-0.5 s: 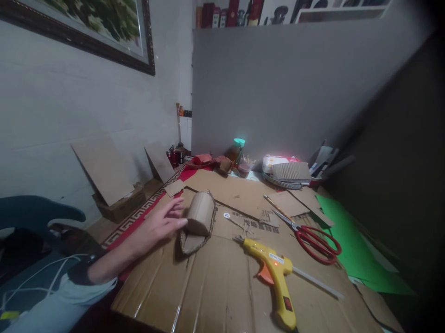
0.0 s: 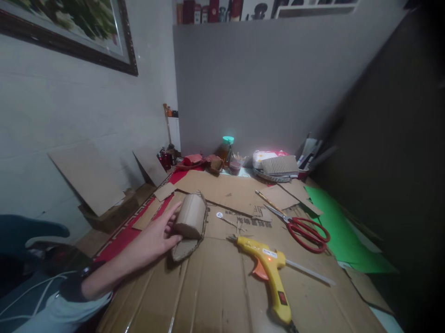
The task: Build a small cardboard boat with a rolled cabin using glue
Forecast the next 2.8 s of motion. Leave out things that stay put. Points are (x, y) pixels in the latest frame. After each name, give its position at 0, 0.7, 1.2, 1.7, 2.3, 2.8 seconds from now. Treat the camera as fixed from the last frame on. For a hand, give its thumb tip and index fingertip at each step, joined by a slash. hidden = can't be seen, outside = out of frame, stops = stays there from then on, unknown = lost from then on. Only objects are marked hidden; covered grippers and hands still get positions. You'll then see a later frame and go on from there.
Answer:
cardboard boat hull: (189, 239) (190, 245) (208, 248) (217, 244) (199, 240) (207, 228)
rolled cardboard cabin: (191, 216) (200, 228) (232, 231) (235, 230) (222, 209) (223, 219)
left hand: (184, 236)/(180, 204) (190, 226)/(193, 212) (217, 222)/(227, 211) (220, 223)/(230, 209) (201, 220)/(211, 206) unknown

